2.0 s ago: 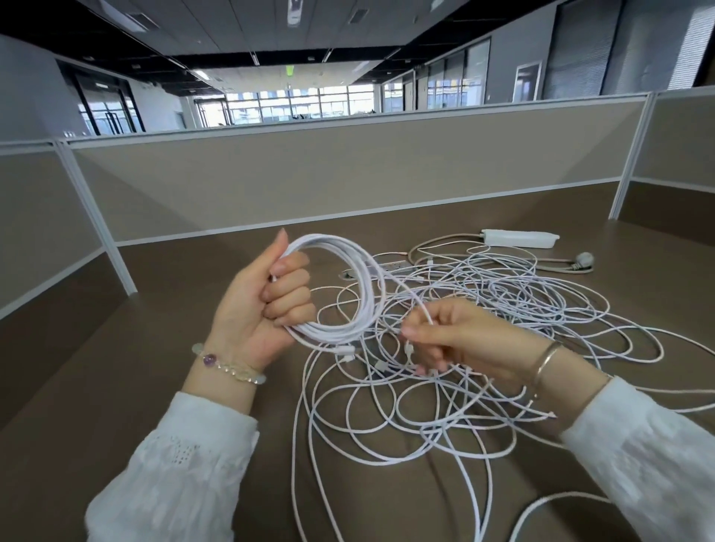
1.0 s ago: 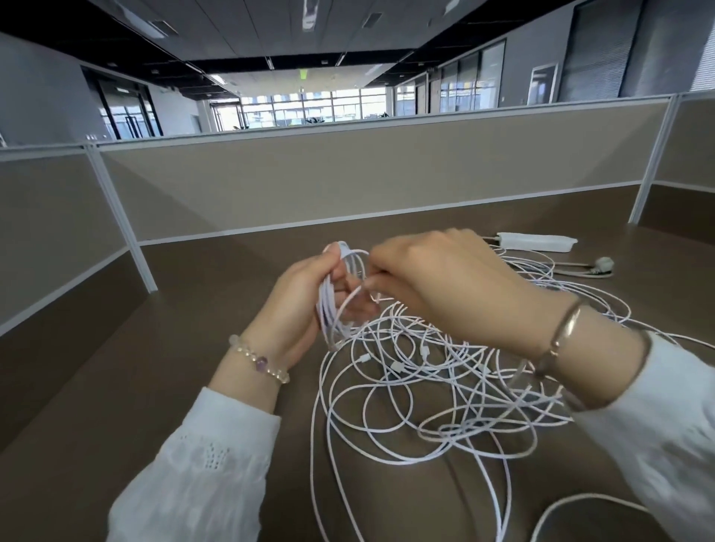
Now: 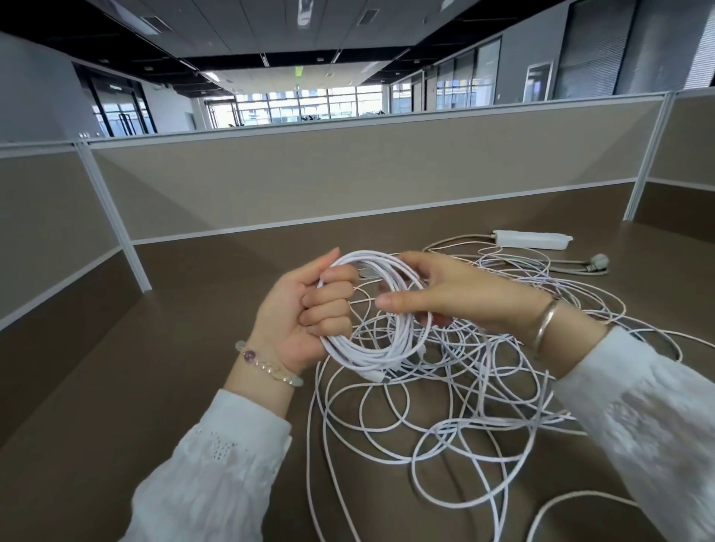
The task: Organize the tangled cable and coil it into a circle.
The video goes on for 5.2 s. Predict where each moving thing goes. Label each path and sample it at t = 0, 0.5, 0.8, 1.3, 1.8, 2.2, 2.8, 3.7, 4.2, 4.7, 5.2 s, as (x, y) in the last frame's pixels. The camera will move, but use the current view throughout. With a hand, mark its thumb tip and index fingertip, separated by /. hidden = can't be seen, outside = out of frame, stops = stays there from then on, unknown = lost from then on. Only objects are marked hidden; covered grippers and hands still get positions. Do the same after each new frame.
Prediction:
white cable coil: (371, 313) (389, 310) (394, 315) (336, 280) (301, 280) (378, 320) (373, 311) (389, 314) (365, 312) (301, 285) (366, 318)
left hand: (355, 263)/(346, 285) (355, 249)/(340, 294) (368, 263)/(359, 294) (293, 235)/(289, 269) (260, 228)/(258, 265) (372, 255)/(363, 302) (374, 272)/(355, 300) (370, 252)/(354, 293) (345, 252)/(321, 293) (270, 237)/(255, 277) (360, 255)/(331, 303)
right hand: (374, 302)/(372, 285) (416, 236)/(419, 285) (406, 247)/(424, 287) (394, 319)/(373, 333) (444, 294)/(438, 320) (395, 265)/(391, 272) (408, 255)/(403, 274) (385, 282)/(409, 290) (386, 297)/(414, 304) (468, 239)/(445, 252) (382, 292)/(383, 294)

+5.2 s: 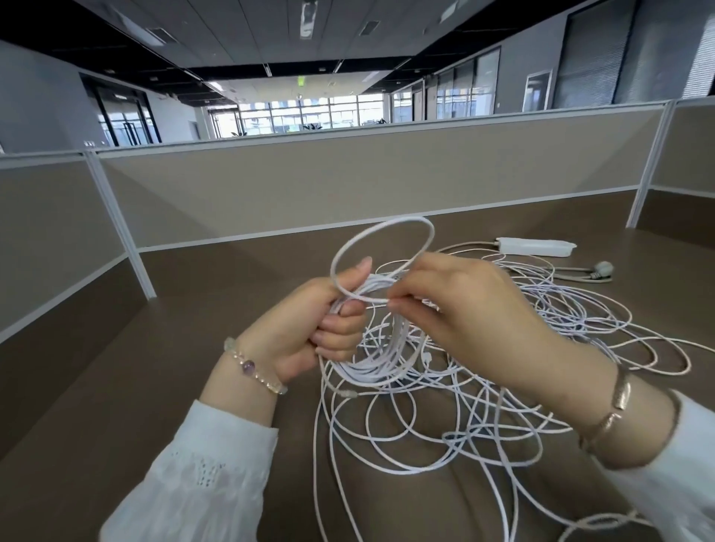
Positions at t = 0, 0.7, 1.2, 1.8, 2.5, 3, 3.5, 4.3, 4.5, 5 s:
white cable coil: (374, 327) (380, 332) (412, 330) (401, 347) (379, 330) (313, 314) (397, 347) (403, 302) (402, 289) (336, 244)
left hand: (368, 264)/(339, 312) (388, 295)/(360, 316) (390, 269)/(377, 310) (387, 280)/(375, 313) (354, 270)/(342, 303) (278, 268)/(283, 296) (391, 278)/(392, 313) (394, 252)/(395, 274) (389, 243)/(392, 259) (297, 207)/(317, 201)
right hand: (391, 301)/(391, 303) (409, 277)/(411, 290) (404, 337)/(402, 289) (401, 323)/(387, 276) (406, 352)/(409, 357) (444, 383)/(444, 380) (384, 298)/(386, 300) (461, 291)/(461, 288) (459, 302)/(462, 304) (495, 370)/(499, 354)

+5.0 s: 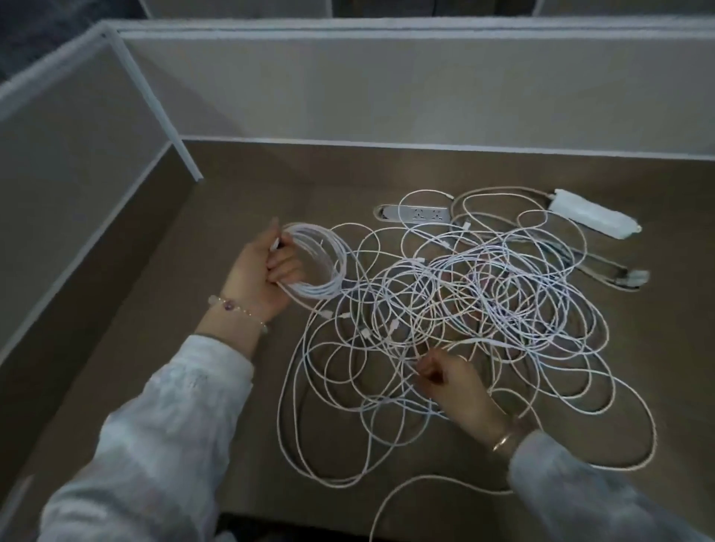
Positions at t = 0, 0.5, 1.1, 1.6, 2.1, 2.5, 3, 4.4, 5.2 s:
white cable coil: (311, 262) (386, 320) (408, 396) (316, 356) (348, 349) (388, 432) (352, 394) (377, 393) (420, 417)
left hand: (280, 220)/(288, 240) (389, 271)/(378, 303) (412, 322)/(399, 358) (301, 304)/(289, 329) (346, 298)/(338, 327) (387, 374)/(378, 392) (350, 336)/(334, 362) (385, 328)/(394, 356) (416, 339)/(412, 370)
right hand: (415, 382)/(419, 377) (426, 347)/(417, 346) (422, 341)/(441, 336) (464, 391)/(473, 395) (368, 409)/(375, 400) (364, 382)/(390, 359) (449, 354)/(452, 353) (391, 414)/(389, 437) (404, 354)/(409, 361)

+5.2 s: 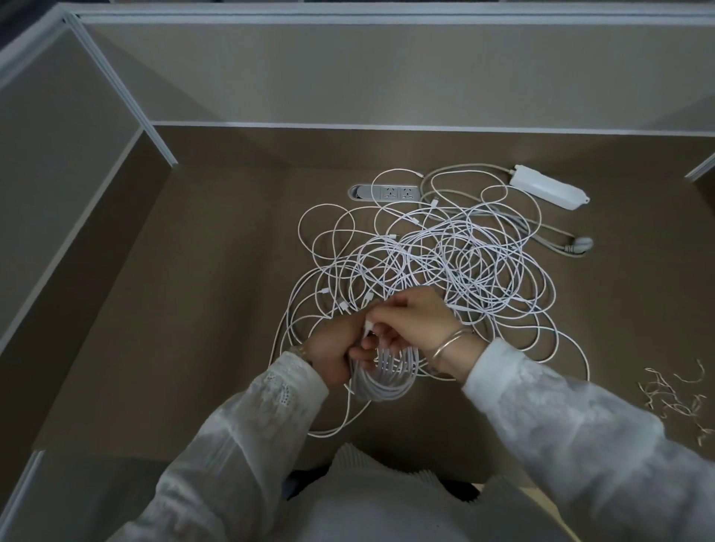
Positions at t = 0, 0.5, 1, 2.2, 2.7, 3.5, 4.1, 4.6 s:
white cable coil: (383, 367) (377, 345) (369, 369) (499, 396) (600, 407) (607, 396) (642, 386) (662, 398)
white twist tie: hidden hidden hidden hidden hidden (672, 350) (664, 396) (669, 367)
right hand: (370, 317)/(373, 323) (379, 296)/(397, 283) (376, 355)/(377, 323) (510, 361)/(512, 350) (650, 386)/(653, 379) (680, 344)/(684, 349) (667, 386)/(674, 392) (688, 369)/(664, 372)

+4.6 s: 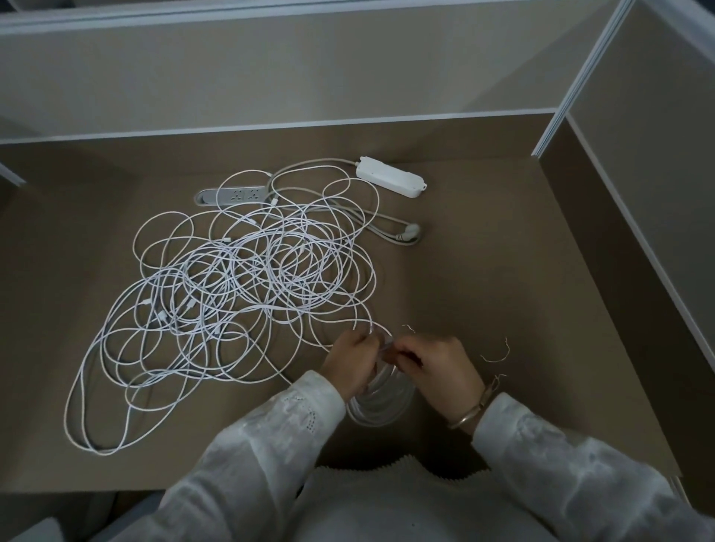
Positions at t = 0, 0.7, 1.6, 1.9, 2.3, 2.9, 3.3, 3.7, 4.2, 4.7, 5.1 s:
white cable coil: (381, 386) (378, 388) (378, 404) (373, 405) (368, 414) (364, 447) (369, 428) (348, 330) (364, 370) (374, 393) (373, 392)
white twist tie: (383, 353) (393, 351) (393, 360) (390, 362) (396, 364) (385, 389) (383, 377) (383, 360) (383, 340) (382, 349) (388, 346)
left hand: (377, 337)/(379, 356) (382, 340)/(382, 354) (403, 368)/(381, 380) (405, 373)/(385, 384) (392, 379)/(370, 387) (394, 397)/(364, 399) (396, 395)/(367, 395) (382, 329)/(385, 317) (396, 349)/(381, 355) (399, 364)/(377, 370) (396, 374)/(385, 367)
right hand: (391, 354)/(387, 358) (398, 350)/(402, 351) (394, 359)/(389, 355) (391, 358)/(395, 360) (402, 357)/(394, 351) (381, 376)/(381, 380) (378, 370)/(380, 372) (380, 324)/(381, 328) (385, 336)/(378, 327) (382, 353)/(373, 331) (383, 351)/(374, 330)

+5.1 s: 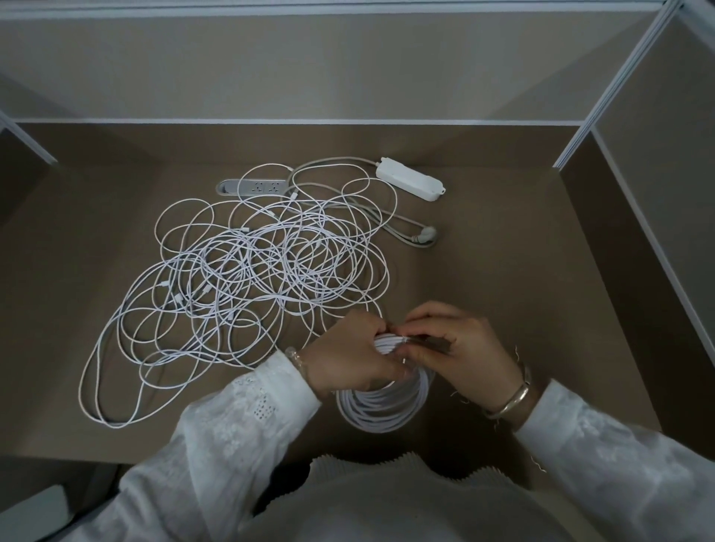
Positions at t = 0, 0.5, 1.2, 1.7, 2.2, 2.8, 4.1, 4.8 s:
white cable coil: (383, 384) (395, 366) (445, 290) (489, 274) stops
white twist tie: (402, 340) (413, 324) hidden hidden hidden hidden hidden hidden
left hand: (407, 368)/(397, 361) (406, 356)/(405, 306) (430, 295)/(431, 292) (433, 306)/(434, 295) (298, 362)/(305, 347) (140, 385)/(131, 384) (152, 295)/(156, 292) (114, 310)/(116, 312)
right hand: (397, 345)/(390, 324) (403, 340)/(402, 334) (461, 295)/(462, 285) (500, 277)/(511, 274) (383, 318)/(382, 313) (216, 371)/(216, 368) (176, 315)/(178, 316) (146, 321)/(162, 321)

